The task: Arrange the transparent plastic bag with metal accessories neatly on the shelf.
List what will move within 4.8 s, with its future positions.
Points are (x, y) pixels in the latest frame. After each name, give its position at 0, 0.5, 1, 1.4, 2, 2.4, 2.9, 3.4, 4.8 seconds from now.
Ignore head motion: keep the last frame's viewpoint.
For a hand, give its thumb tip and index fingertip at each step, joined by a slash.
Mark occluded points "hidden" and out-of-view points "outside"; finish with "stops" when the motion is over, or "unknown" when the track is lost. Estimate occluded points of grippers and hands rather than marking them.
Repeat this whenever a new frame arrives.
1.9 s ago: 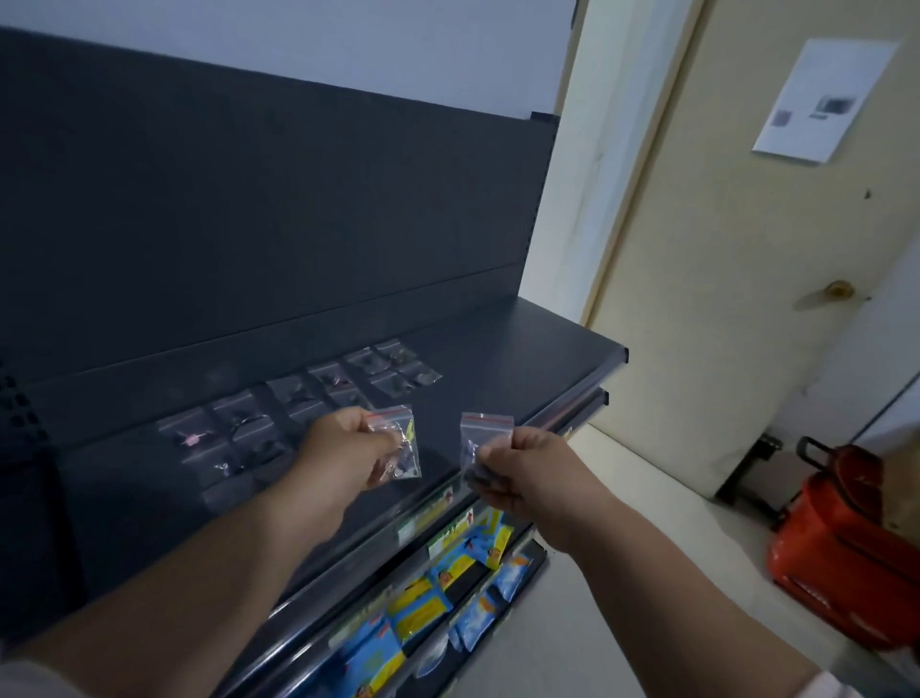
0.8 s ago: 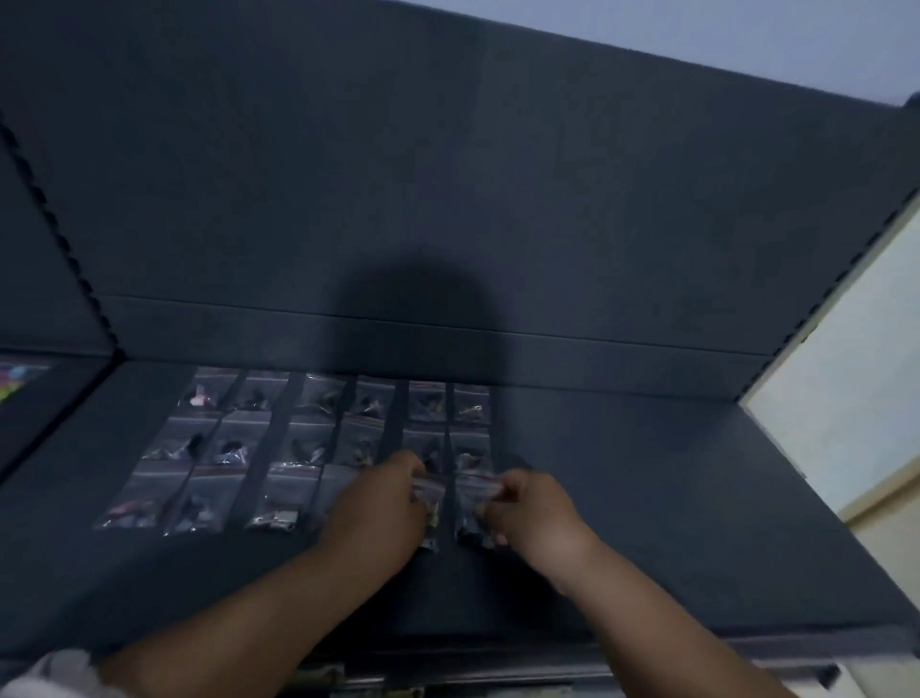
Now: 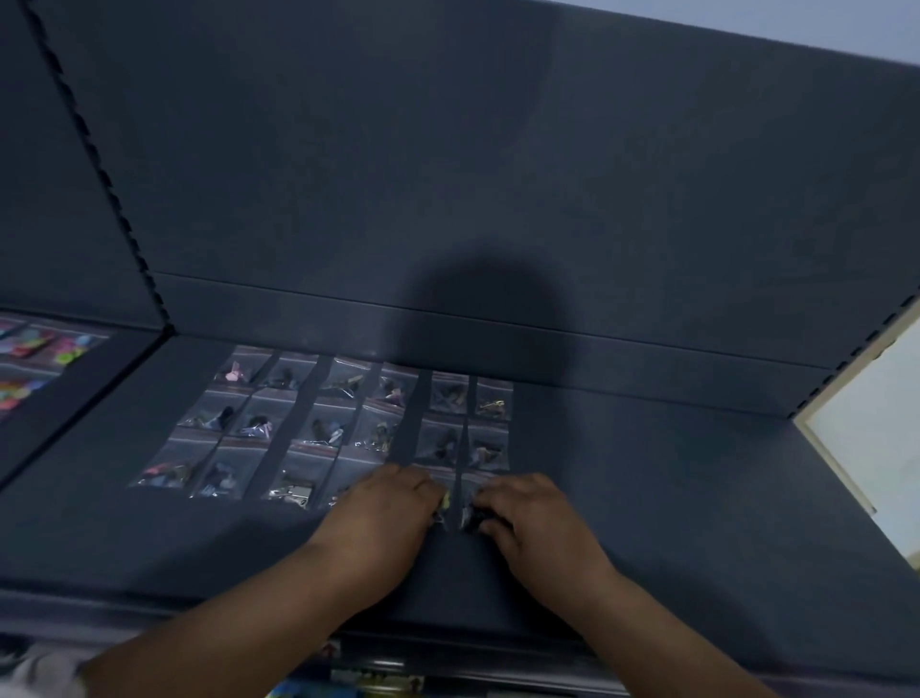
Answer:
left hand: (413, 547)/(431, 525) (422, 499)/(442, 483) (352, 488)/(355, 456) (121, 515)/(128, 467) outside outside outside outside outside
right hand: (478, 518)/(465, 498) (480, 514)/(469, 496) (423, 469)/(419, 450) (207, 480)/(220, 451) outside outside outside outside outside

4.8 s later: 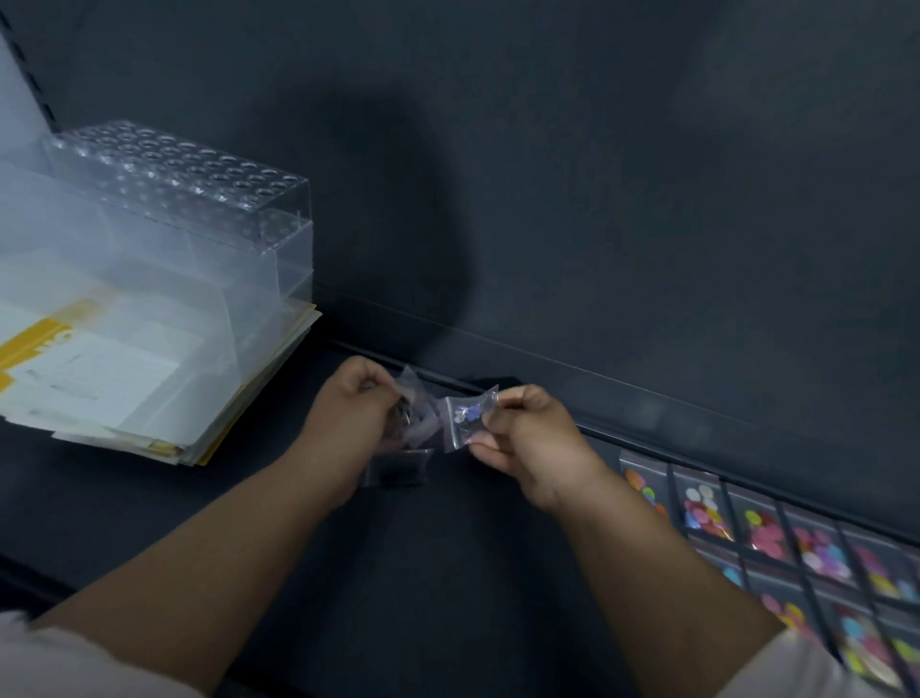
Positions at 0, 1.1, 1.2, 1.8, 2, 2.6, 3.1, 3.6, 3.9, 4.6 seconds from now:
clear zip bag with bluish metal accessories: (470, 417) outside outside hidden outside outside outside outside outside outside
clear zip bag of metal accessories: (413, 410) outside outside hidden outside outside outside outside outside outside
left hand: (394, 393)/(396, 393) outside outside outside outside outside outside outside outside outside
right hand: (481, 419)/(489, 404) outside outside unknown

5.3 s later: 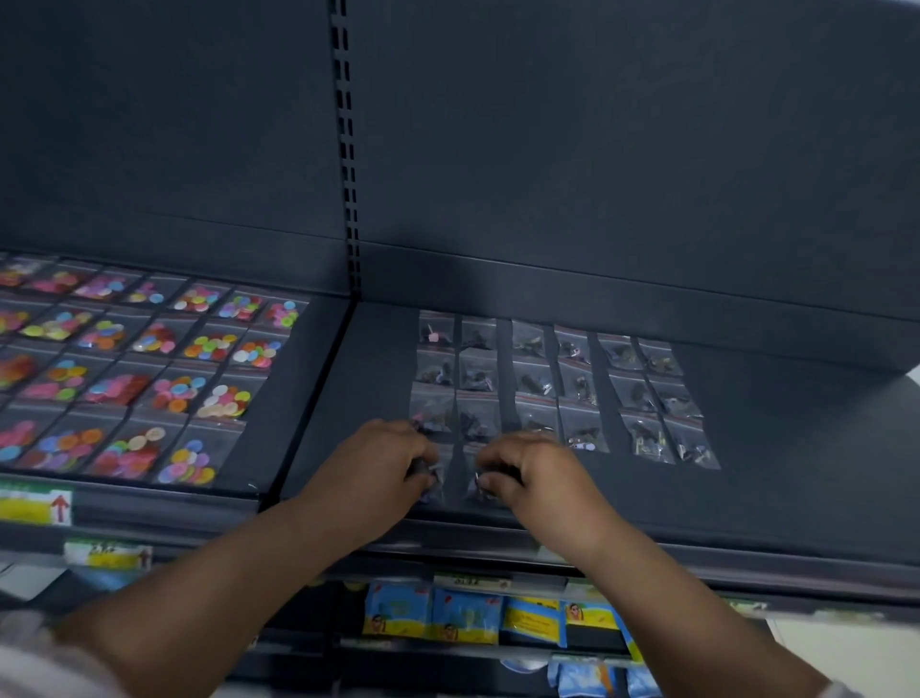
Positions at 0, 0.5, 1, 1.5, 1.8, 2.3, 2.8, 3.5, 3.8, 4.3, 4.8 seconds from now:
left hand: (438, 463)/(444, 447) (437, 452)/(443, 438) (454, 437)/(455, 397) (456, 432)/(460, 400) (435, 419)/(435, 370) (181, 427)/(170, 365) outside outside outside outside outside
right hand: (477, 470)/(473, 459) (484, 452)/(475, 441) (461, 439)/(459, 413) (463, 432)/(460, 407) (462, 422)/(462, 386) (263, 411)/(269, 352) outside outside outside outside outside

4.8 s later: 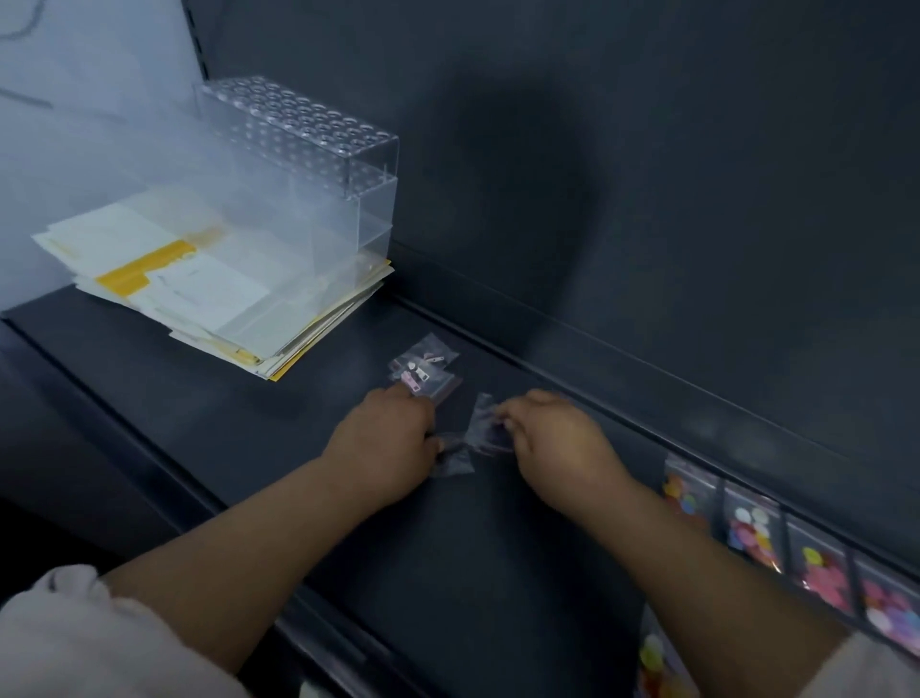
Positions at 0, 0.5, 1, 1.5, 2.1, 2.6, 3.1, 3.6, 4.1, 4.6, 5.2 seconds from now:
clear zip bag of metal accessories: (489, 425) (496, 445) (547, 470) (542, 472) outside hidden hidden hidden hidden hidden hidden
clear zip bag of metal accessories: (453, 456) (452, 451) (484, 440) (472, 466) outside hidden hidden hidden hidden hidden hidden
left hand: (445, 436)/(426, 429) (434, 448)/(432, 446) (480, 445)/(496, 427) (479, 457)/(484, 453) outside unknown
right hand: (515, 419)/(496, 415) (505, 439)/(505, 430) (579, 462)/(577, 451) (557, 473)/(559, 477) outside unknown

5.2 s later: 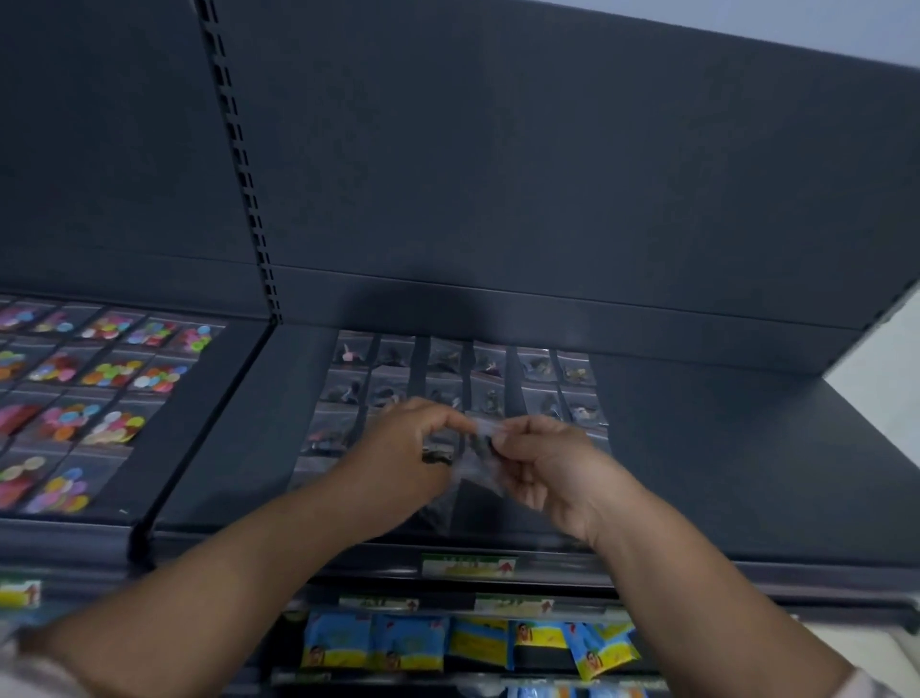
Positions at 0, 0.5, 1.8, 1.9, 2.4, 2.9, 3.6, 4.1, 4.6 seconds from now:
clear zip bag of metal accessories: (480, 452) (501, 498) (495, 507) (495, 507) (495, 507) (495, 507) (495, 507) hidden hidden
left hand: (452, 466)/(482, 439) (446, 489)/(453, 486) (455, 456)/(458, 454) (457, 454)/(459, 458) (456, 418)/(460, 387) (464, 416)/(468, 394) (322, 416)/(311, 354) outside outside
right hand: (491, 440)/(490, 431) (509, 473)/(507, 445) (504, 452)/(468, 433) (505, 453)/(469, 437) (472, 412)/(468, 393) (472, 415)/(471, 409) (391, 411)/(391, 363) outside outside

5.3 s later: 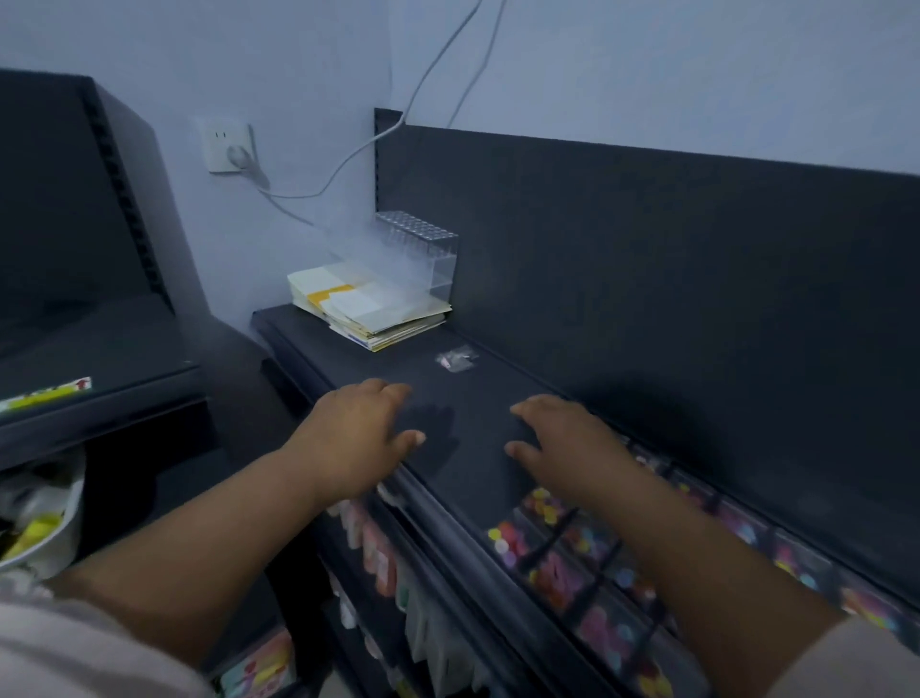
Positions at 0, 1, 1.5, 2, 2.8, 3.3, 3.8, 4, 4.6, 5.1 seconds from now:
clear zip bag with pink zipper pulls: (454, 361) (459, 355) (428, 323) (435, 332) (586, 418) outside hidden hidden hidden hidden
clear zip bag with rose-gold metal accessories: (464, 353) (464, 353) (452, 357) (465, 371) (613, 451) outside hidden hidden hidden hidden
left hand: (423, 431)/(408, 391) (459, 365)/(460, 355) (417, 324)/(421, 324) (429, 326)/(431, 325) (587, 406)/(586, 405) outside unknown
right hand: (503, 439)/(511, 400) (480, 371)/(489, 362) (455, 362)/(455, 348) (472, 375)/(463, 375) (608, 442)/(609, 432) outside unknown

